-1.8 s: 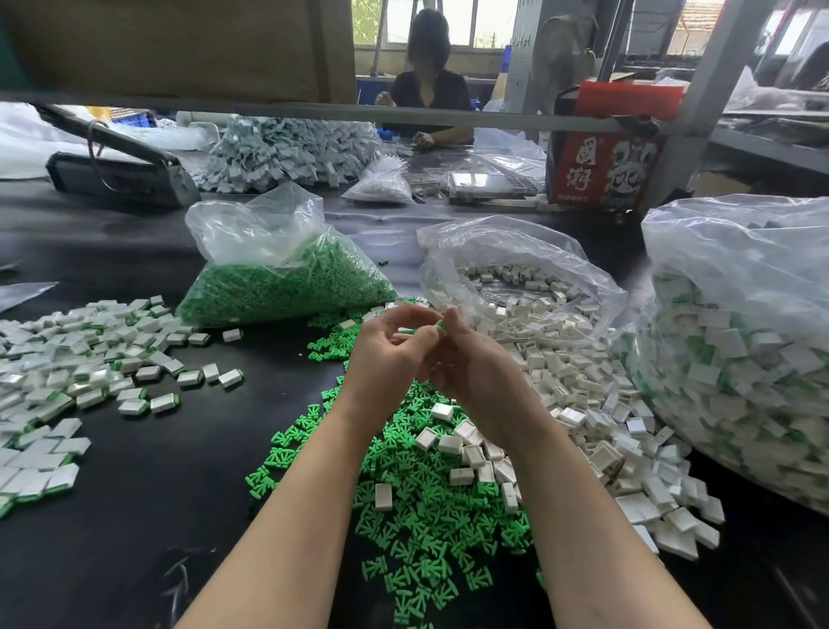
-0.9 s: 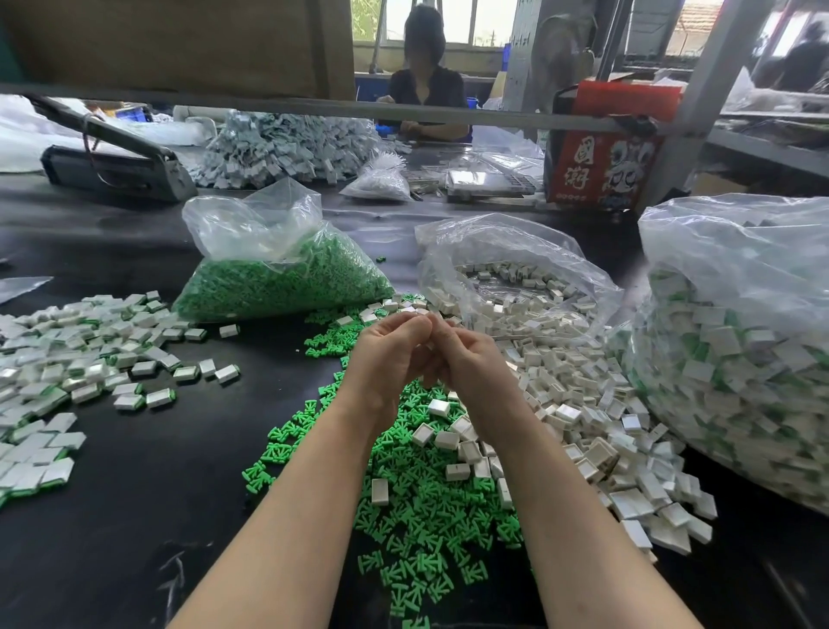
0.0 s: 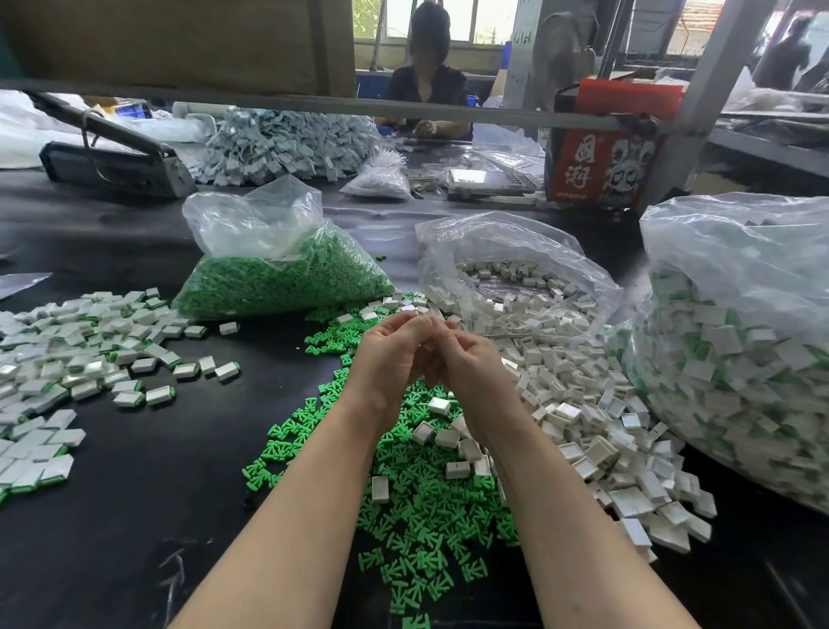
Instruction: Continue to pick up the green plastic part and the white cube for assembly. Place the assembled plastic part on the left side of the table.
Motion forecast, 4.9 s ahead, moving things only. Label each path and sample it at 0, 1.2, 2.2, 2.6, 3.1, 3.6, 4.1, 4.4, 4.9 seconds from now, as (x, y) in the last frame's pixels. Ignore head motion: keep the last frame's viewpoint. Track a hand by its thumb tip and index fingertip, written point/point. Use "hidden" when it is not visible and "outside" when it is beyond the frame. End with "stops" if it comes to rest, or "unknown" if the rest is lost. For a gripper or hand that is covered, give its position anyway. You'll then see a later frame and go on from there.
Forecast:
white plastic block with green insert: (427, 318) (241, 362) (203, 357) stops
white plastic block: hidden hidden (426, 366) (396, 351) (400, 323) (407, 320) (420, 324) (419, 329) (428, 316)
small green plastic clip: hidden hidden hidden hidden hidden (426, 351) (437, 323) (437, 331) hidden
left hand: (441, 323)/(454, 332) (252, 361)/(245, 355) (437, 365)/(438, 363) (408, 355)/(405, 355) (416, 333)/(408, 323) (423, 329)/(417, 323) (435, 330)/(441, 324) (429, 336)/(440, 328) (437, 325)/(441, 337)
right hand: (424, 315)/(415, 361) (470, 306)/(459, 336) (441, 376)/(438, 375) (405, 384)/(406, 382) (417, 364)/(414, 364) (435, 335)/(423, 359) (442, 310)/(419, 346) (440, 311)/(410, 354) (426, 314)/(405, 346)

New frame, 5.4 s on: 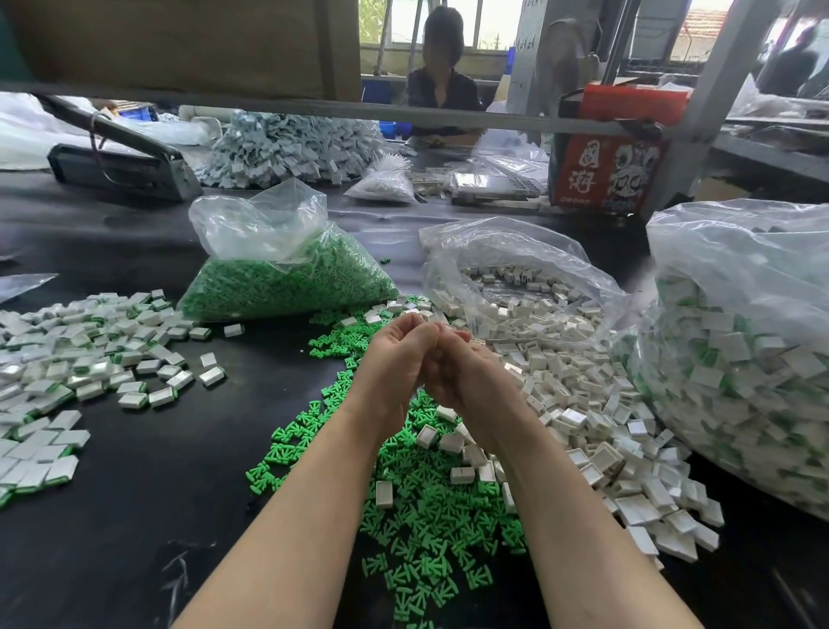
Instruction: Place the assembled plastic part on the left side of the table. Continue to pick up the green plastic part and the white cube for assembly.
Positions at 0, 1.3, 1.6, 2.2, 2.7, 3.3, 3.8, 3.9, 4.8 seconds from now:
white plastic block: (431, 324) (317, 336) (206, 363) (172, 377) stops
white plastic block: hidden (435, 380) (435, 379) (421, 351) (416, 325) (407, 317) (398, 315) (403, 315) (417, 318)
small green plastic clip: hidden hidden hidden hidden hidden (402, 412) (421, 340) (428, 323) (429, 318)
left hand: (440, 332)/(437, 341) (331, 342)/(319, 332) (202, 377)/(207, 364) (411, 361)/(414, 345) (425, 338)/(422, 323) (415, 327)/(400, 320) (403, 322)/(403, 309) (410, 323)/(410, 310) (425, 327)/(430, 313)
right hand: (428, 324)/(429, 367) (443, 331)/(436, 360) (434, 380)/(444, 384) (418, 357)/(427, 355) (413, 387)/(412, 371) (386, 415)/(389, 389) (418, 347)/(419, 344) (430, 331)/(431, 326) (438, 318)/(439, 319)

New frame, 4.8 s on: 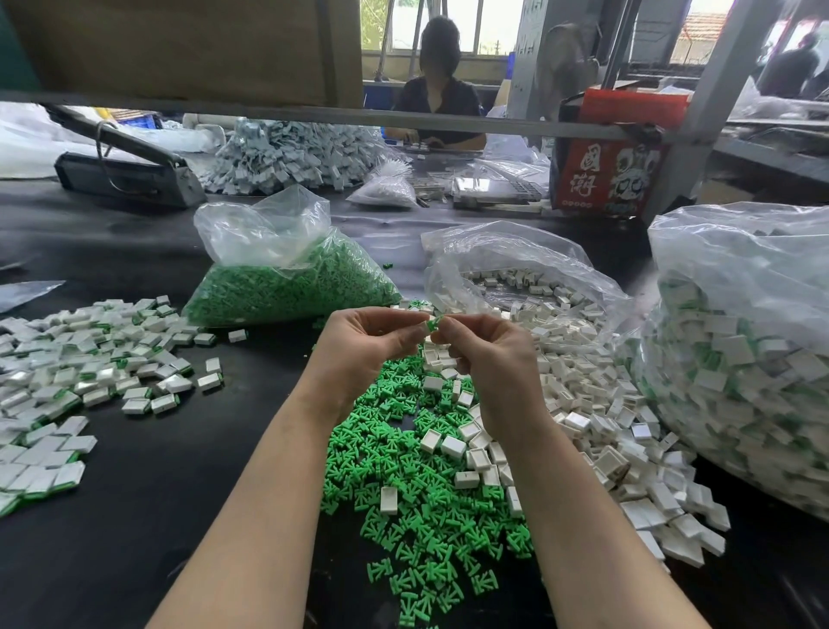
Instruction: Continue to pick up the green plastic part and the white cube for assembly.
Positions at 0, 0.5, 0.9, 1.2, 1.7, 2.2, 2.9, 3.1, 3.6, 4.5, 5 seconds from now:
white plastic block: (421, 323) (422, 327) (429, 333) (430, 341) (435, 339) hidden hidden hidden (445, 325) (440, 319) (437, 321)
small green plastic clip: (433, 323) (431, 330) (440, 335) (439, 340) hidden hidden hidden hidden (452, 324) hidden hidden
left hand: (428, 331)/(433, 318) (429, 338)/(430, 326) (433, 340)/(435, 335) (432, 344)/(436, 370) (438, 339)/(445, 370) (449, 342)/(471, 368) (449, 337)/(473, 358) (451, 339)/(466, 361) (447, 329)/(468, 322) (442, 330)/(448, 343) (442, 332)/(451, 338)
right hand: (441, 322)/(442, 324) (436, 327)/(437, 330) (445, 329)/(442, 345) (444, 332)/(438, 355) (446, 330)/(438, 370) (461, 334)/(447, 374) (457, 326)/(446, 373) (449, 325)/(445, 376) (461, 304)/(409, 350) (443, 313)/(416, 363) (439, 319)/(433, 368)

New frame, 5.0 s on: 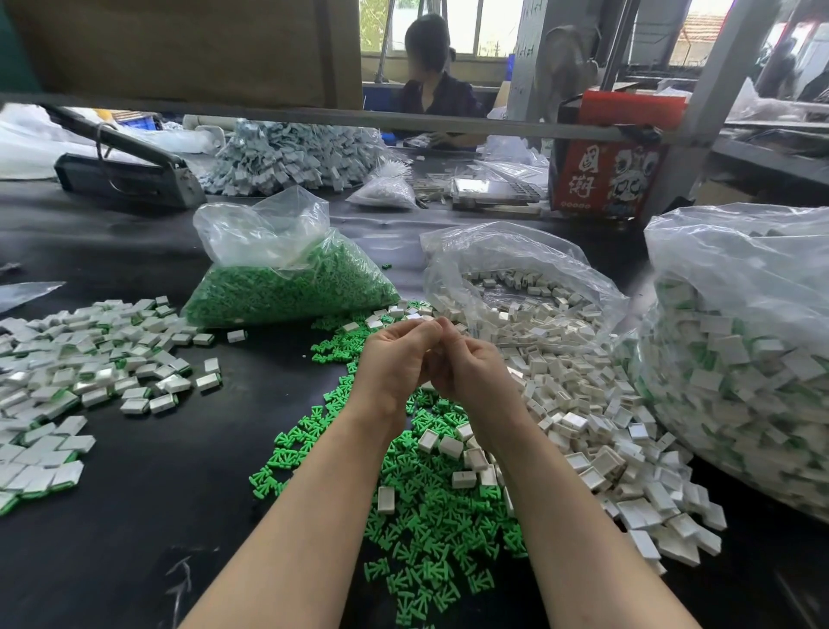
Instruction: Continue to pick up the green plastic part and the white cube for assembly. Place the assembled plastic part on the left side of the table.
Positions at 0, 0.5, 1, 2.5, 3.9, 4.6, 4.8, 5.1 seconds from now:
white plastic block: (434, 321) (431, 323) (428, 324) (121, 411) stops
white plastic block: hidden hidden hidden (429, 384) (391, 320) (418, 321) stops
small green plastic clip: hidden hidden hidden hidden (427, 360) (436, 316) stops
left hand: (439, 332)/(449, 338) (439, 331)/(452, 341) (438, 333)/(450, 343) (345, 333)/(345, 334) (399, 332)/(396, 312) (409, 324)/(413, 312) (421, 327)/(424, 316) (421, 326)/(422, 317)
right hand: (436, 319)/(430, 368) (433, 322)/(418, 369) (436, 319)/(412, 366) (424, 375)/(431, 366) (426, 366)/(419, 353) (440, 324)/(443, 313) stops

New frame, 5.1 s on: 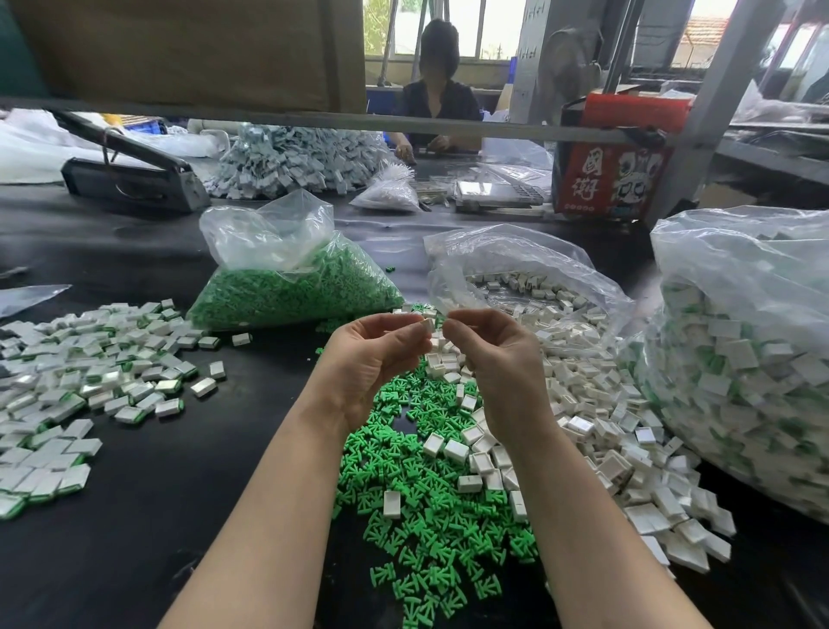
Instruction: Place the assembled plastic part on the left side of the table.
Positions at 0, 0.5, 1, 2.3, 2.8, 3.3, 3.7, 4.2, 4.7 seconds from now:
white plastic block: (427, 326) (428, 327) (434, 329) (428, 342) (432, 342) (439, 338) (435, 342) (442, 341) (445, 344)
small green plastic clip: (443, 319) (453, 325) (446, 319) (438, 345) (440, 343) (447, 341) (443, 339) hidden hidden
left hand: (428, 330)/(428, 321) (428, 329)/(420, 320) (440, 337)/(433, 331) (427, 342)/(432, 363) (436, 341)/(439, 364) (440, 339)/(443, 358) (435, 344)/(435, 374) (439, 345)/(463, 369) (443, 345)/(470, 358)
right hand: (446, 327)/(448, 320) (455, 332)/(456, 321) (451, 317)/(456, 316) (444, 333)/(443, 367) (444, 334)/(440, 374) (452, 328)/(435, 366) (446, 328)/(441, 369) (451, 333)/(442, 368) (452, 339)/(448, 377)

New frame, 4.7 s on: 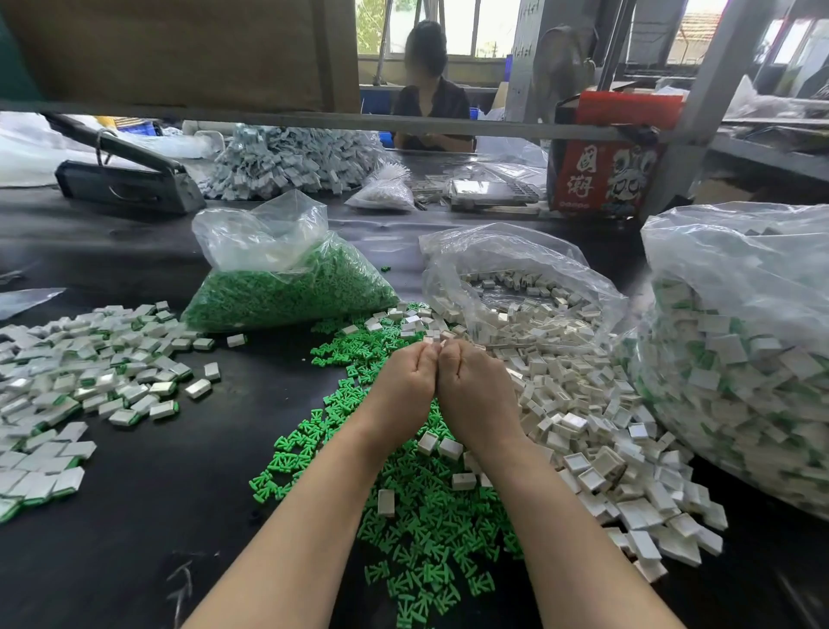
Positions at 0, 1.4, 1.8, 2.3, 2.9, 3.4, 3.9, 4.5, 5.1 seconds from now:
white plastic block: (438, 342) (434, 342) (413, 335) (420, 339) (423, 336) (424, 341) (424, 344) hidden hidden
left hand: (436, 344)/(462, 356) (431, 344)/(439, 370) (413, 335)/(410, 360) (422, 336)/(435, 360) (423, 334)/(431, 361) (424, 342)/(421, 367) (424, 351)/(416, 377) (426, 339)/(441, 363) (423, 338)/(444, 346)
right hand: (444, 337)/(440, 376) (445, 332)/(437, 378) (452, 337)/(431, 335) (440, 331)/(438, 328) (436, 334)/(438, 329) (433, 336)/(428, 356) (430, 347)/(427, 372) (427, 337)/(423, 358) (430, 339)/(411, 332)

